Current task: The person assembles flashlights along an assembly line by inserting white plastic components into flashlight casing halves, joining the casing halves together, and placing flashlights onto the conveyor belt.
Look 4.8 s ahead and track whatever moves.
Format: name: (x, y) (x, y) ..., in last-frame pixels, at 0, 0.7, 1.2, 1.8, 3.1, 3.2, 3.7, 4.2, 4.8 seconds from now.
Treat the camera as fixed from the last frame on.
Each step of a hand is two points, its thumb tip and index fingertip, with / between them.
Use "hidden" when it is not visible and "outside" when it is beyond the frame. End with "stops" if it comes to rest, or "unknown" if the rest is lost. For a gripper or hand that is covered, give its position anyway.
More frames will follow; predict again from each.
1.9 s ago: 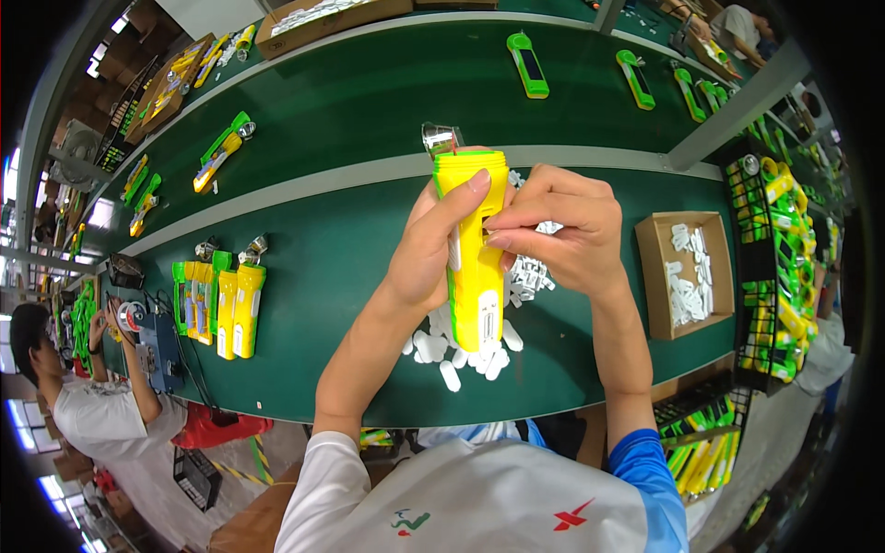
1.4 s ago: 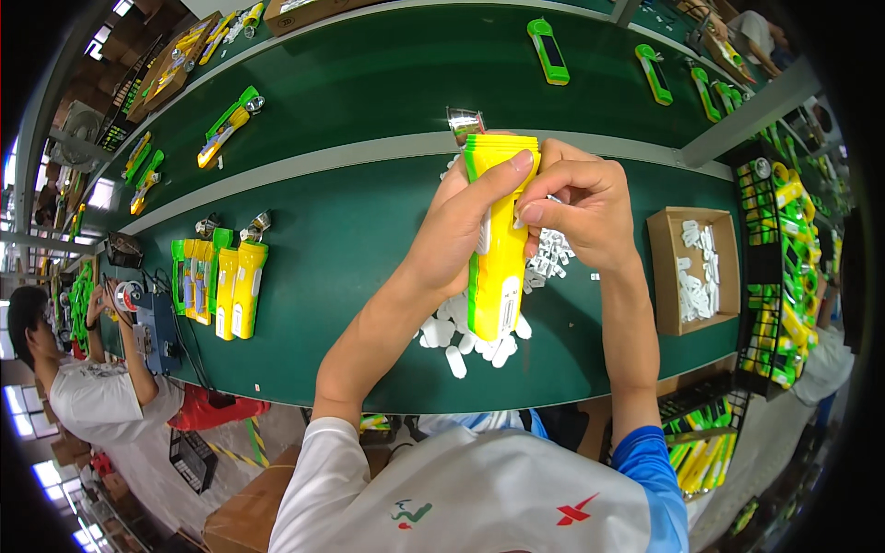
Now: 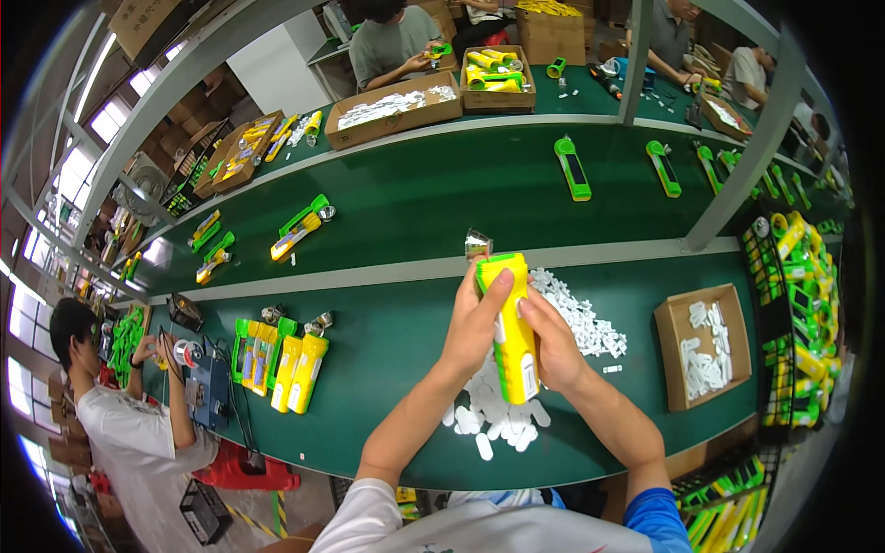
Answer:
yellow and green flashlight: (510, 328) (510, 344) (510, 326) (516, 331) (547, 154) (543, 164) (550, 173) stops
yellow flashlight casing half: (296, 235) (296, 235) (296, 235) (296, 235) (296, 235) (296, 235) (296, 235) (329, 221) (516, 320)
green flashlight casing half: (303, 214) (303, 214) (303, 214) (303, 214) (303, 214) (303, 214) (303, 214) (335, 199) (503, 301)
left hand: (497, 268)/(517, 267) (460, 244)/(485, 233) (459, 248)/(477, 247) (471, 252)/(485, 253) (455, 258)/(453, 255) (453, 258)/(452, 256) (430, 238)/(423, 231) (328, 234)/(314, 208) (515, 344)/(481, 294)
right hand: (526, 296)/(499, 277) (527, 305)/(490, 318) (519, 292)/(491, 302) (532, 288)/(497, 305) (548, 158)/(554, 169) (549, 162)/(558, 171) (579, 184)/(580, 181) (619, 359)/(610, 359) (532, 313)/(516, 302)

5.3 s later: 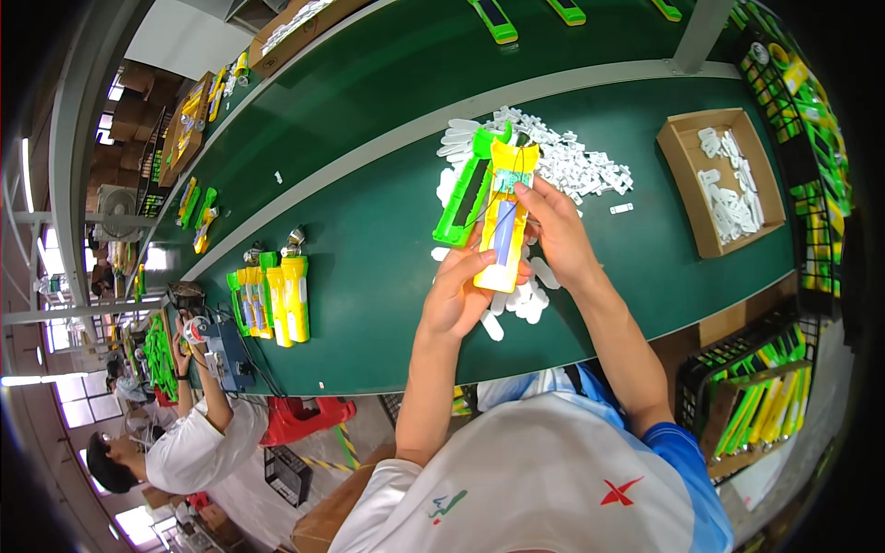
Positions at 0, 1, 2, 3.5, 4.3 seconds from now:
yellow and green flashlight: (492, 17) (492, 17) (500, 15) (440, 43) (463, 0)
yellow flashlight casing half: (506, 216) (496, 233) (385, 215) stops
green flashlight casing half: (470, 188) (462, 226) (344, 206) stops
left hand: (491, 252)/(496, 215) (487, 244)/(507, 227) (374, 237)/(363, 236) (521, 122)/(419, 80) (469, 104)/(443, 76)
right hand: (521, 185)/(501, 183) (500, 245)/(489, 211) (519, 8)/(507, 14) (547, 90)/(472, 56) (484, 27)/(491, 0)

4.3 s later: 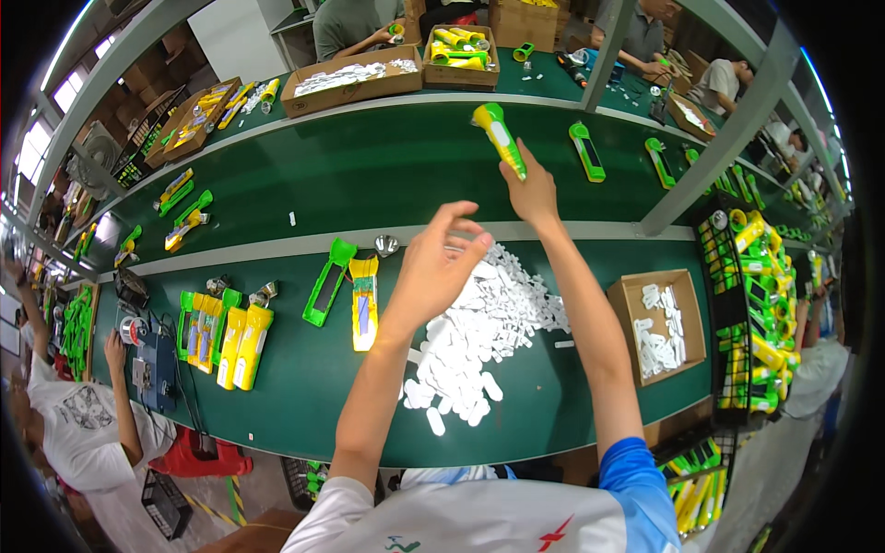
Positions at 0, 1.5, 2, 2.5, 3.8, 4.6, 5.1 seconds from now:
yellow and green flashlight: (501, 140) (567, 151) stops
yellow flashlight casing half: (364, 303) (364, 303) (364, 303) (364, 303) (376, 330) (374, 331) (378, 318)
green flashlight casing half: (329, 282) (329, 282) (329, 282) (329, 282) (336, 317) (318, 298) (401, 301)
small white plastic strip: hidden hidden (578, 386) (567, 382) hidden (571, 354) (571, 354)
left hand: (486, 242)/(471, 209) (436, 215)/(424, 220) (570, 285)/(560, 280) (343, 308)/(337, 307) (385, 319)/(380, 296) (360, 314)/(377, 296) (365, 288)/(389, 296)
right hand: (505, 167)/(518, 144) (591, 296)/(589, 288) (589, 302)/(588, 294) (578, 384)/(581, 380) (357, 296)/(331, 294) (346, 285)/(338, 277) (483, 384)/(487, 371)

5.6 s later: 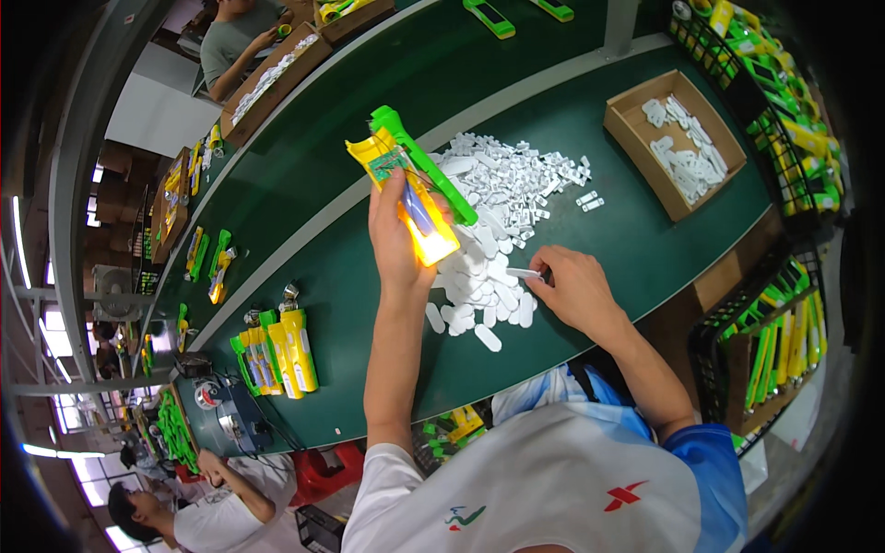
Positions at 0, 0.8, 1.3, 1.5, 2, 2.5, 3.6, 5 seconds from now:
yellow flashlight casing half: (407, 198) (384, 209) (372, 202) (370, 200) (381, 199) (372, 202) (368, 192) (312, 222)
green flashlight casing half: (425, 165) (364, 159) (353, 152) (359, 152) (360, 143) (363, 147) (359, 145) (328, 199)
white oval plastic cover: (523, 274) (403, 194) (393, 173) (397, 178) (388, 165) (390, 191) (388, 187) (354, 210)
left hand: (390, 173)/(414, 173) (396, 190)/(399, 180) (375, 194)/(391, 181) (373, 194)/(391, 178) (382, 194)/(397, 175) (378, 201)/(380, 175) (382, 190)/(383, 166) (346, 210)/(339, 196)
right hand: (533, 277)/(540, 270) (395, 198)/(388, 179) (392, 180)/(383, 163) (396, 185)/(388, 159) (388, 177)/(386, 147) (394, 193)/(387, 177) (396, 182)/(391, 165) (377, 214)/(364, 179)

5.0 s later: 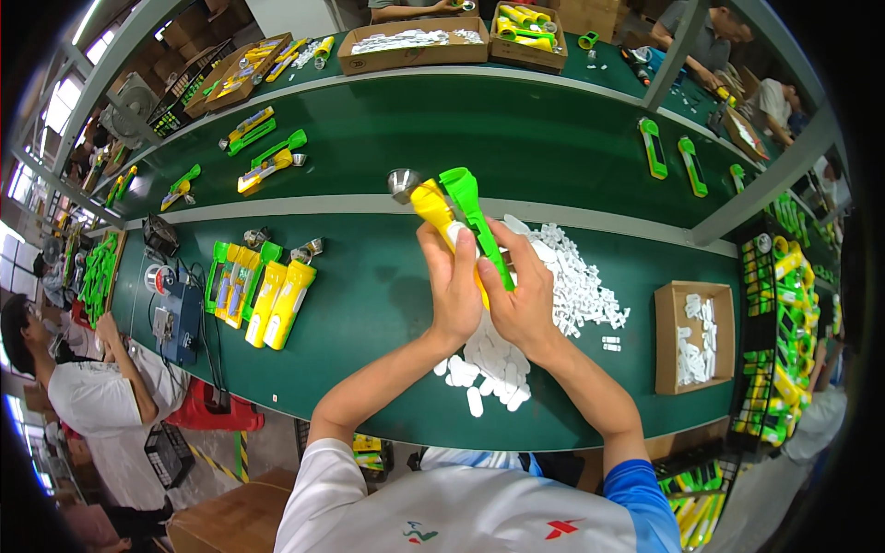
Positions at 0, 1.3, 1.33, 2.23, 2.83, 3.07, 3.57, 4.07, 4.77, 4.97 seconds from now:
yellow flashlight casing half: (448, 235) (464, 228) (468, 231) (491, 301) (505, 318) (508, 318) (504, 319) (510, 316) (522, 319) (522, 315)
green flashlight casing half: (478, 228) (489, 228) (492, 231) hidden hidden hidden (498, 257) (503, 268) (503, 319) (505, 314)
white oval plastic cover: (460, 238) (484, 242) (489, 244) hidden hidden (490, 302) (494, 308) (504, 311) (514, 313) (513, 307)
small white switch slider: hidden hidden hidden hidden (622, 316) (611, 301) (520, 305) hidden hidden hidden
left hand: (457, 234)/(453, 214) (485, 242)/(477, 205) (493, 244)/(479, 202) (503, 253)/(509, 247) (500, 242)/(544, 266) (509, 247)/(545, 272) (508, 250)/(540, 281) (524, 262)/(530, 262) (470, 223)/(495, 211) (486, 236)/(498, 231)
right hand: (484, 260)/(491, 222) (485, 280)/(499, 208) (483, 285)/(500, 207) (610, 317)/(604, 312) (629, 312)/(631, 306) (611, 304)/(612, 298) (524, 311)/(524, 299) (525, 304)/(542, 275) (536, 292)/(500, 300) (539, 285)/(504, 293)

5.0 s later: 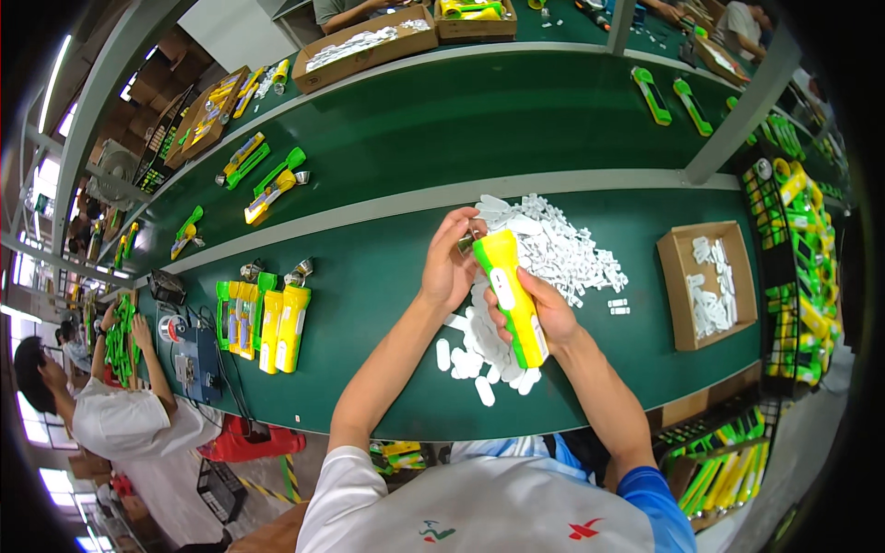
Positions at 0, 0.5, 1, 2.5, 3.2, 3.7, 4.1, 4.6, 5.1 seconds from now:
yellow flashlight casing half: (513, 296) (509, 296) (487, 258) hidden hidden hidden hidden hidden hidden
green flashlight casing half: (496, 297) (489, 301) (475, 269) (593, 86) stops
yellow flashlight casing half: (270, 198) (270, 198) (270, 198) (270, 198) (266, 200) (317, 171) (385, 244) (497, 261) (519, 291)
green flashlight casing half: (278, 171) (278, 171) (278, 171) (278, 171) (272, 180) (316, 147) (398, 181) (468, 210) (518, 168)
white oval plastic cover: (502, 289) (497, 288) (472, 252) hidden hidden hidden hidden hidden hidden
left hand: (461, 222)/(474, 213) (483, 249)/(479, 204) (454, 215)/(438, 181) (372, 502)/(373, 514) (225, 422)/(236, 419) (230, 193)/(234, 188) (406, 216)/(458, 216) (503, 231)/(520, 202) (491, 235)/(515, 256)
right hand: (524, 262)/(489, 277) (519, 266)/(488, 281) (514, 266)/(478, 285) (455, 113)/(447, 97) (308, 180)/(297, 163) (374, 165)/(368, 140) (489, 219)/(460, 194) (536, 194)/(535, 165) (458, 253)/(463, 229)

